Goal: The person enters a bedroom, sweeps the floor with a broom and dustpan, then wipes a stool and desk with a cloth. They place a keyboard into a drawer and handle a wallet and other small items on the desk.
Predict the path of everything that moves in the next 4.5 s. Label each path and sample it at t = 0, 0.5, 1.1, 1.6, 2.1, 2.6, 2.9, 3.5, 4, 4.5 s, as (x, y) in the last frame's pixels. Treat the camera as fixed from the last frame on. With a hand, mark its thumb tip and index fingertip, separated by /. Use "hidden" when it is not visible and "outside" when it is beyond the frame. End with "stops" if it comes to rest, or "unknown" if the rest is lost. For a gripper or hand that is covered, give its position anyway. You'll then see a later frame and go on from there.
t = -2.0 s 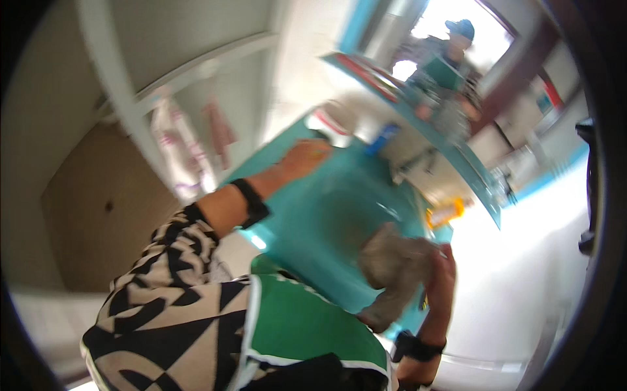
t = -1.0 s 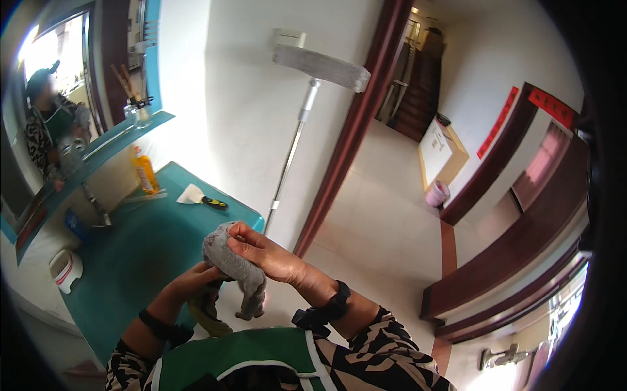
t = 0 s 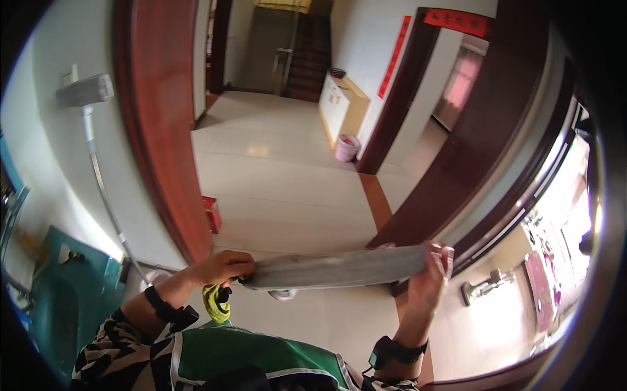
light grey cloth: (338, 269) (365, 319) (337, 256) (427, 297) (446, 322) (504, 288) (501, 287) (522, 317) (516, 303) (512, 294)
green and dark grey two-sided cloth: (217, 302) (293, 235) (379, 254) (429, 254) (455, 280) (510, 264) (506, 284) (527, 303) (522, 290) (515, 282)
left hand: (252, 268)/(251, 275) (322, 209)/(326, 213) (378, 210)/(382, 223) (421, 204)/(422, 219) (455, 251)/(450, 252) (492, 244)/(493, 244) (489, 281)/(487, 290) (505, 287)/(496, 294) (528, 285)/(531, 297) (515, 275)/(516, 281)
right hand: (431, 255)/(439, 254) (359, 276)/(360, 268) (394, 258)/(387, 269) (440, 290)/(436, 293) (465, 314)/(462, 314) (519, 286)/(518, 285) (521, 286)/(521, 286) (529, 305)/(530, 303) (527, 293)/(523, 291) (520, 280)/(519, 279)

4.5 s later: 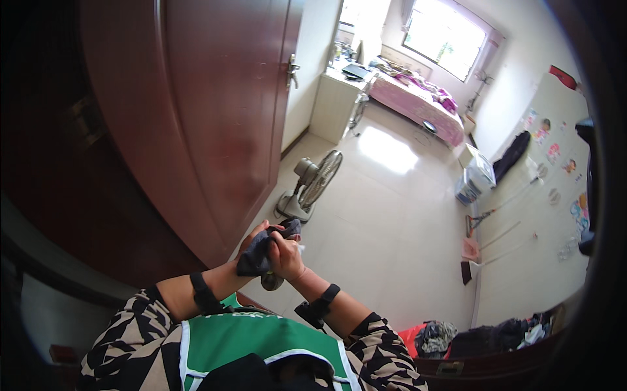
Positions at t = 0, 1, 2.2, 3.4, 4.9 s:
light grey cloth: (271, 281) (109, 347) hidden (29, 299) outside
green and dark grey two-sided cloth: (258, 254) (95, 340) hidden (25, 302) (156, 363)
left hand: (263, 223)/(281, 230) (89, 329)/(102, 324) unknown
right hand: (271, 242)/(268, 238) (69, 322)/(79, 325) unknown

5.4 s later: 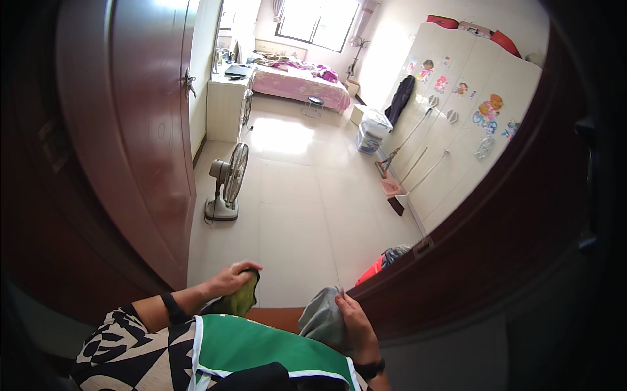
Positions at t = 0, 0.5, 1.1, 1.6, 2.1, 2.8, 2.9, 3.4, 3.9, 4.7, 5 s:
light grey cloth: (323, 315) (328, 211) (365, 168) (396, 148) (376, 125) hidden hidden hidden hidden hidden hidden
green and dark grey two-sided cloth: (238, 296) (294, 207) (364, 161) (387, 141) (393, 135) (409, 135) (413, 140) (425, 156) (411, 148) (379, 135) (364, 140)
pink long-handled dustpan: (391, 186) (391, 186) (391, 186) (391, 186) (391, 186) (391, 186) (391, 186) (391, 186) (389, 183) (378, 169) (351, 165)
white broom with dark bristles: (397, 204) (397, 204) (397, 204) (397, 204) (397, 204) (397, 204) (397, 204) (397, 204) (397, 204) (396, 202) (373, 180)
left hand: (251, 276)/(261, 271) (298, 186)/(296, 189) (361, 145)/(363, 151) (375, 134)/(375, 134) (392, 135)/(391, 139) (410, 137)/(408, 137) (411, 141)/(410, 141) (421, 153)/(427, 156) (416, 156)/(416, 155) (379, 130)/(377, 131) (364, 136)/(362, 138)
right hand: (336, 297)/(327, 295) (346, 201)/(336, 208) (372, 157)/(366, 161) (392, 134)/(387, 137) (404, 132)/(401, 137) (422, 150)/(420, 152) (424, 153)/(422, 154) (434, 161)/(432, 162) (439, 166)/(440, 171) (434, 162)/(430, 166) (413, 155)/(412, 157)

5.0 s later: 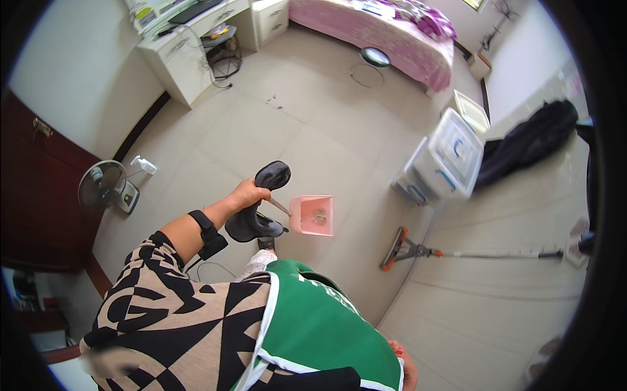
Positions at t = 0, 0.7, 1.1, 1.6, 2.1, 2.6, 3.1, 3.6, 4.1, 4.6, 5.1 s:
green and dark grey two-sided cloth: (255, 210) (185, 176) (183, 155) (189, 128) (197, 117) (194, 126) (195, 135) (199, 126) (213, 111) (224, 109) (220, 106)
pink long-handled dustpan: (312, 215) (225, 155) (221, 164) (233, 147) (237, 129) (231, 142) (226, 153) (233, 146) (248, 135) (256, 132) (255, 133)
white broom with dark bristles: (327, 272) (330, 123) (360, 90) (335, 109) (289, 92) (276, 105) (228, 107) (253, 116) (286, 108) (277, 123) (264, 124)
left hand: (269, 196)/(263, 198) (178, 159)/(181, 160) (173, 142)/(175, 144) (182, 119)/(184, 121) (192, 109)/(194, 110) (188, 117)/(190, 118) (189, 127)/(191, 128) (195, 116)/(198, 118) (215, 99)/(216, 101) (225, 93)/(224, 99) (225, 90)/(225, 95)
right hand: (389, 347)/(387, 346) (354, 173)/(355, 173) (360, 93)/(360, 98) (331, 113)/(331, 114) (317, 82)/(320, 86) (313, 100)/(315, 103) (278, 87)/(277, 89) (312, 95)/(311, 96) (331, 96)/(332, 100) (303, 109)/(304, 114) (299, 102)/(299, 107)

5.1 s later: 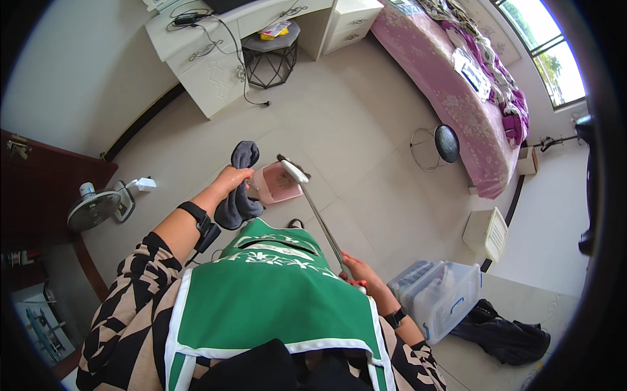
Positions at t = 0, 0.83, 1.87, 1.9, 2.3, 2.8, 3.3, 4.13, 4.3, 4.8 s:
green and dark grey two-sided cloth: (238, 198) (234, 197) (233, 196) (232, 196) (232, 200) (203, 223) (185, 246) (170, 267) (169, 276) (178, 304)
pink long-handled dustpan: (277, 183) (296, 180) (292, 184) (291, 184) (282, 182) (257, 186) (228, 192) (177, 218) (168, 224) (156, 248)
white broom with dark bristles: (293, 169) (408, 181) (396, 225) (393, 224) (329, 184) (347, 139) (343, 151) (187, 182) (157, 165) (140, 164)
left hand: (253, 172)/(251, 178) (240, 174)/(238, 179) (242, 174)/(239, 179) (242, 174)/(239, 179) (239, 178)/(236, 182) (199, 198)/(198, 203) (174, 224)/(175, 228) (157, 254)/(160, 257) (156, 265)/(159, 267) (163, 300)/(165, 301)
right hand: (345, 260)/(343, 251) (393, 222)/(392, 218) (385, 260)/(381, 262) (382, 258)/(378, 261) (344, 251)/(341, 249) (379, 213)/(376, 211) (340, 195)/(338, 195) (265, 224)/(268, 211) (220, 193)/(222, 181) (184, 174)/(185, 167)

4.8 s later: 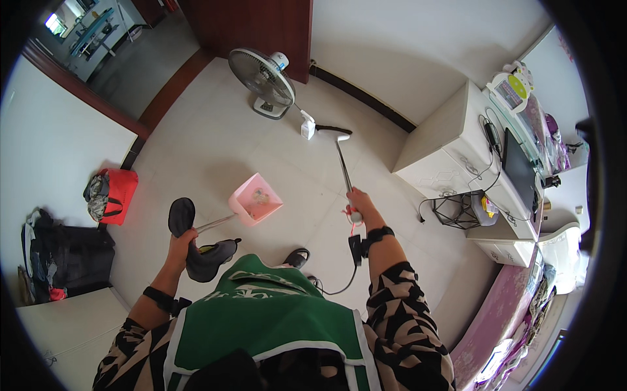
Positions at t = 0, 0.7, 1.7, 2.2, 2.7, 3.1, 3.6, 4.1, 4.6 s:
green and dark grey two-sided cloth: (201, 254) (179, 269) (148, 228) (156, 205) (167, 201) (186, 191) (194, 188) stops
pink long-handled dustpan: (256, 199) (231, 237) (182, 184) (210, 168) (253, 145) (264, 154) (276, 148) (274, 154) (265, 157)
white broom with dark bristles: (334, 132) (328, 223) (254, 155) (327, 157) (374, 99) (363, 139) (396, 113) (390, 143) (374, 139)
left hand: (193, 232)/(193, 233) (159, 243)/(161, 248) (143, 209)/(144, 211) (151, 184)/(153, 187) (157, 177)/(157, 180) (180, 167)/(181, 170) (189, 164)/(189, 167) (188, 166)/(187, 170) (193, 168)/(194, 170)
right hand: (347, 195)/(349, 189) (378, 341)/(384, 325) (333, 253)/(336, 241) (368, 287)/(373, 277) (378, 158)/(380, 156) (372, 242)/(377, 236) (397, 200)/(401, 194) (380, 227)/(384, 223) (382, 249)/(385, 243)

